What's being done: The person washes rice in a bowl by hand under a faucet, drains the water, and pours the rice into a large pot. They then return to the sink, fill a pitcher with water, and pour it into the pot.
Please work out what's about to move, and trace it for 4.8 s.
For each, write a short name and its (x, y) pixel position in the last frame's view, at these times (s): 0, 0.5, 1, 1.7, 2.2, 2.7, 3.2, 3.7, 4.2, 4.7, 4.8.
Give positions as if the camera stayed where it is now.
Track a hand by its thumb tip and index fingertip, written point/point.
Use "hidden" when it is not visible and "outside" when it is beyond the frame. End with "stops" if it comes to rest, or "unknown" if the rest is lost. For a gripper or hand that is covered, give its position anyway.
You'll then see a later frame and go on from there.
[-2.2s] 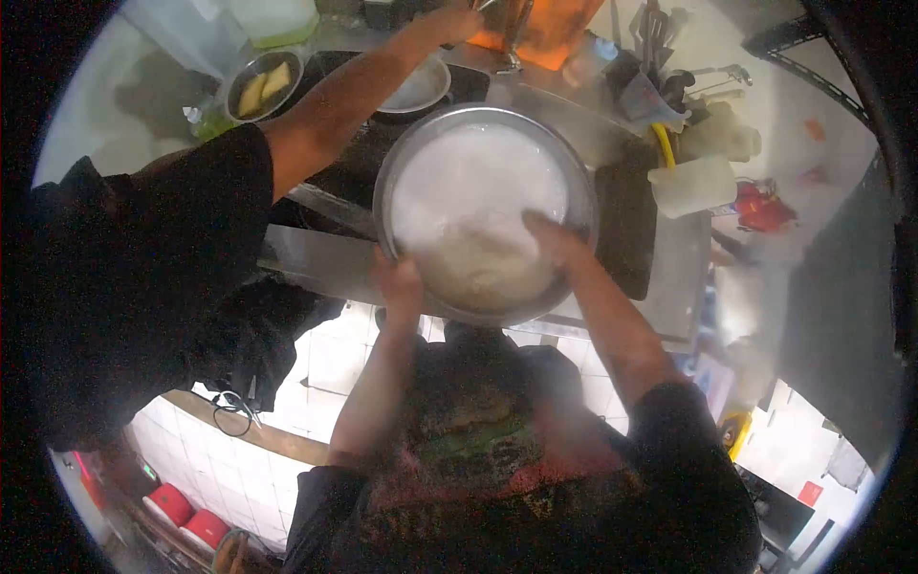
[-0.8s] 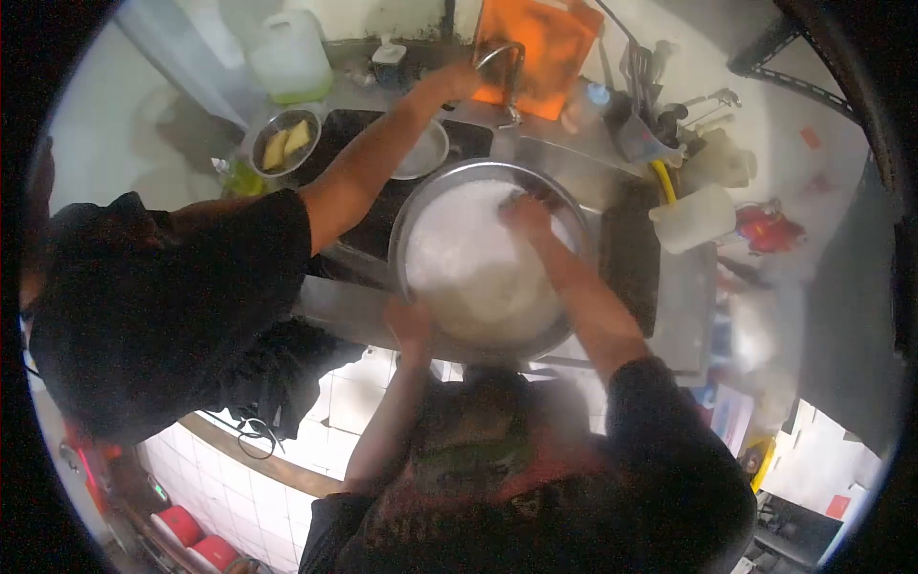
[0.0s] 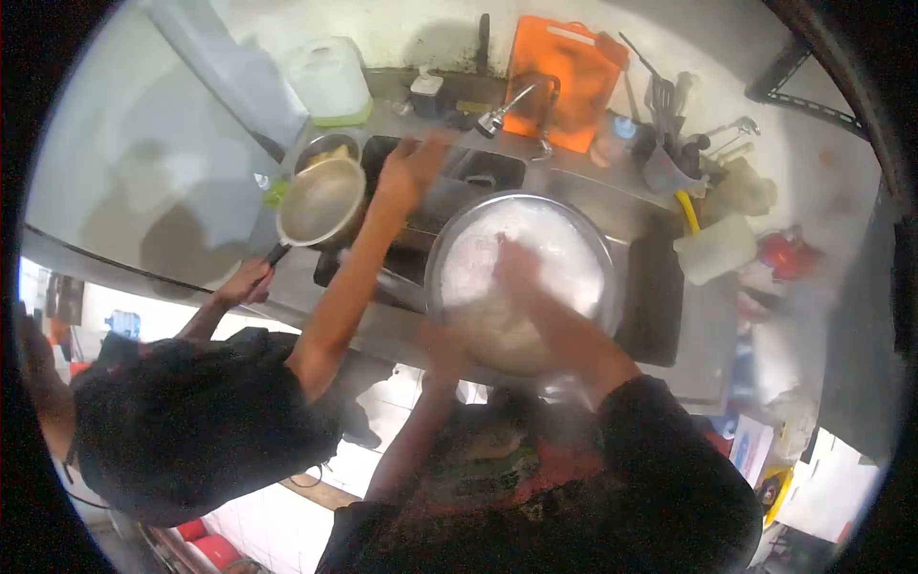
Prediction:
chrome swivel faucet spout: (514, 100) (514, 100) (514, 100) (560, 132) (551, 125) stops
left hand: (449, 329)/(437, 319) (447, 310)/(445, 299) (451, 289)/(430, 274) (561, 149)/(550, 141) (461, 256)/(444, 235) (443, 288)/(436, 289) stops
right hand: (504, 259)/(501, 240) (520, 270)/(523, 258) (530, 278)/(536, 270) (534, 276)/(535, 271) (531, 269)/(537, 261) (476, 239)/(486, 230) (473, 275)/(478, 252) (495, 277)/(497, 260) (499, 288)/(499, 266) (513, 288)/(509, 276) (538, 272)/(542, 263)

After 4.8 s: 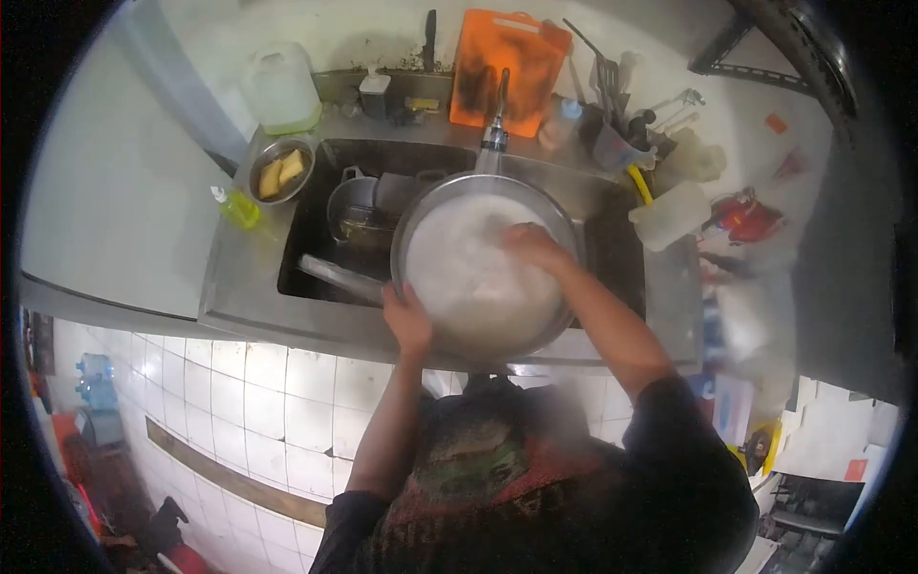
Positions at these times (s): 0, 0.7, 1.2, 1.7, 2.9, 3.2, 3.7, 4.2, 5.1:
chrome swivel faucet spout: (499, 110) (499, 110) (499, 110) (499, 110) (499, 110) (499, 110) (499, 110) (499, 110) (460, 92)
right hand: (500, 251)/(503, 243) (456, 272)/(482, 245) (490, 246)/(493, 233) (458, 257)/(457, 230) (483, 247)/(488, 245) (441, 280)/(452, 238) (465, 217)/(473, 215) (461, 196)/(467, 194) (435, 116)/(448, 110)

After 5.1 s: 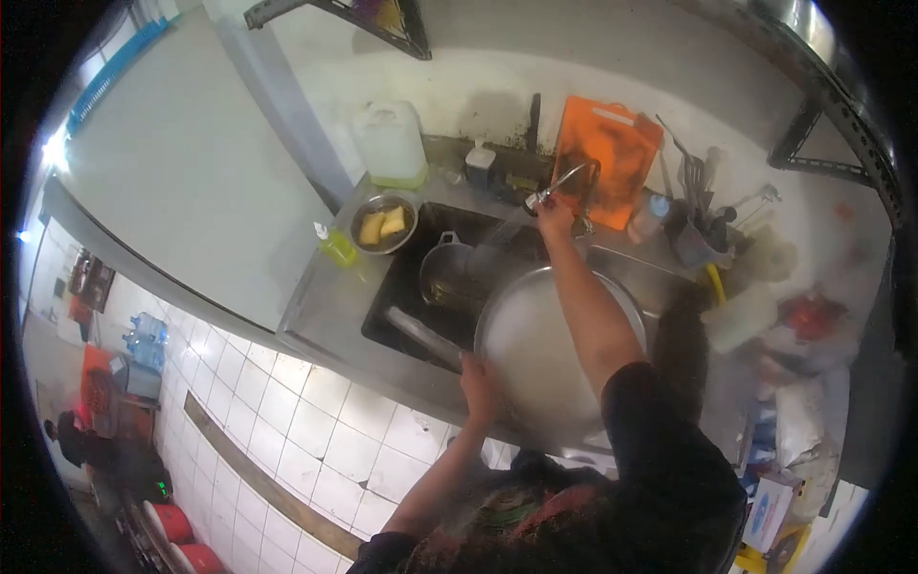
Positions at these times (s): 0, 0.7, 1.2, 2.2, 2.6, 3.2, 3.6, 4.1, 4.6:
large steel bowl of rice: (559, 353) (563, 350) (569, 354) (566, 345) (566, 343) (565, 339) (563, 333) stops
left hand: (487, 362)/(478, 356) (493, 367)/(482, 360) (491, 363)/(479, 352) (493, 377)/(489, 365) (498, 383)/(492, 366) (499, 379)/(492, 370) (498, 374)/(491, 366) stops
right hand: (535, 202)/(547, 197) (546, 271)/(548, 273) (650, 330)/(658, 323) (639, 371)/(640, 359) (640, 361)/(641, 352) (639, 352)/(639, 341) (640, 342)/(638, 334) stops

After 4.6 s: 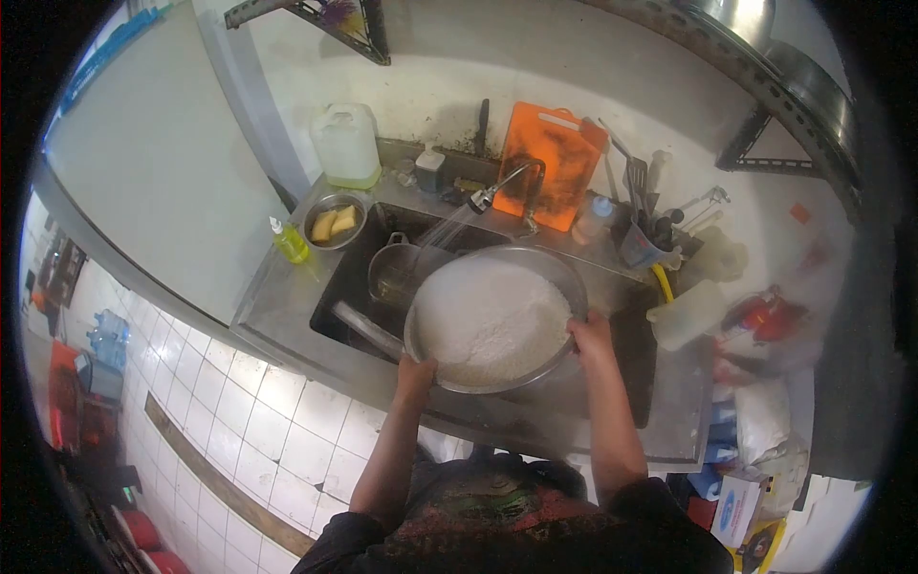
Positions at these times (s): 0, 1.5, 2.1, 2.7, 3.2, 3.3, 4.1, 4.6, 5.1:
large steel bowl of rice: (496, 319) (497, 318) (495, 317) (495, 316) (497, 335) (494, 339) (488, 339) (498, 341) (496, 338)
chrome swivel faucet spout: (503, 181) (503, 181) (503, 181) (503, 181) (503, 181) (503, 181) (530, 204) stops
right hand: (570, 324)/(570, 316) (566, 319)/(567, 311) (564, 314)/(565, 309) (562, 312)/(563, 304) (560, 373)/(564, 368) (556, 381)/(565, 376) (521, 223)/(519, 222) (523, 277)/(526, 270) (502, 321)/(503, 322)

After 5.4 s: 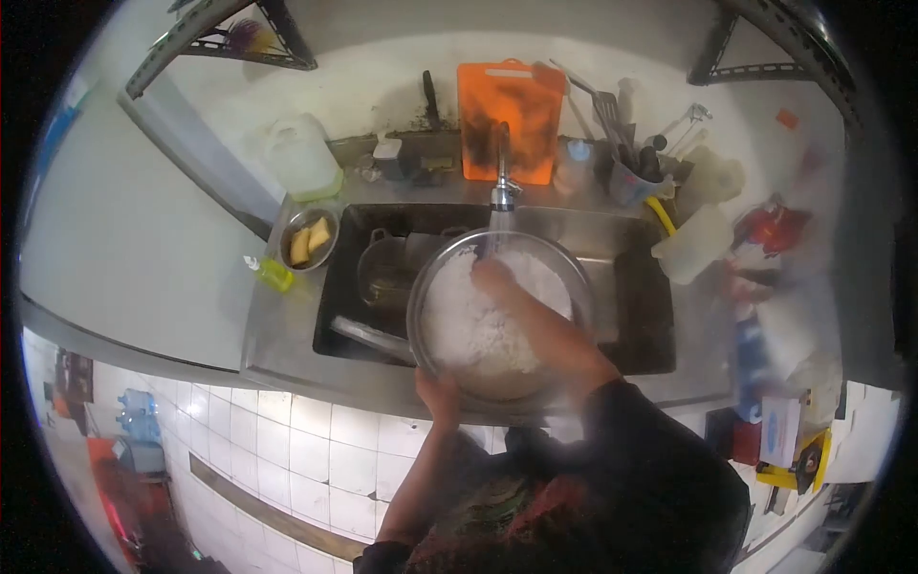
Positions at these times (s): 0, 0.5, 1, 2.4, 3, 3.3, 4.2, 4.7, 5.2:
right hand: (472, 276)/(478, 276) (519, 279)/(528, 281) (458, 348)/(471, 307) (472, 343)/(478, 309) (497, 303)/(498, 297) (522, 296)/(530, 298) (494, 314)/(490, 301) (458, 300)/(464, 300) (494, 283)/(498, 280)

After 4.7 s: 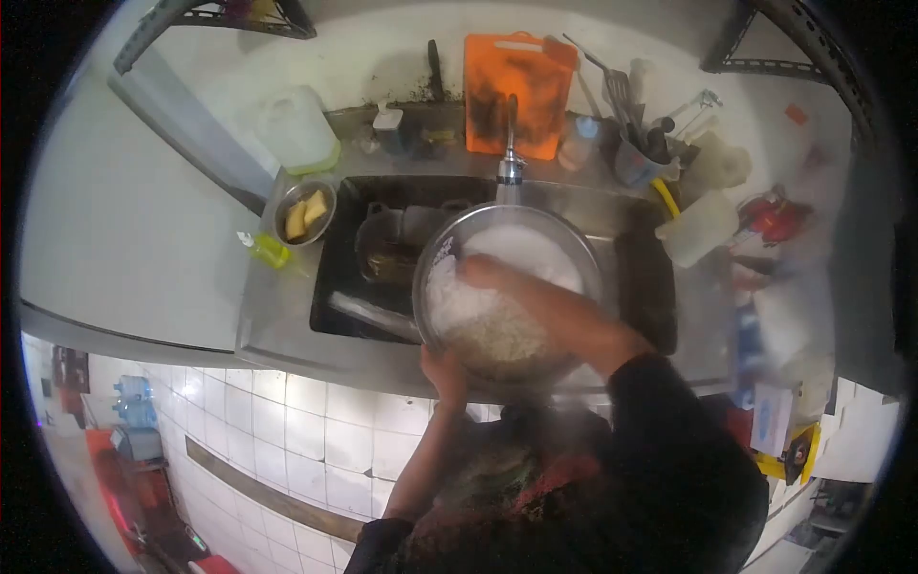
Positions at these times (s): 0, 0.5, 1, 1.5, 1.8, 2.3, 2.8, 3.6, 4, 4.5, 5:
right hand: (462, 275)/(467, 275) (498, 258)/(502, 255) (485, 316)/(483, 287) (488, 291)/(490, 271) (536, 279)/(549, 271) (466, 319)/(487, 288) (495, 269)/(505, 254) (519, 273)/(506, 281) (487, 300)/(497, 253) (496, 271)/(495, 271) (473, 274)/(478, 272)

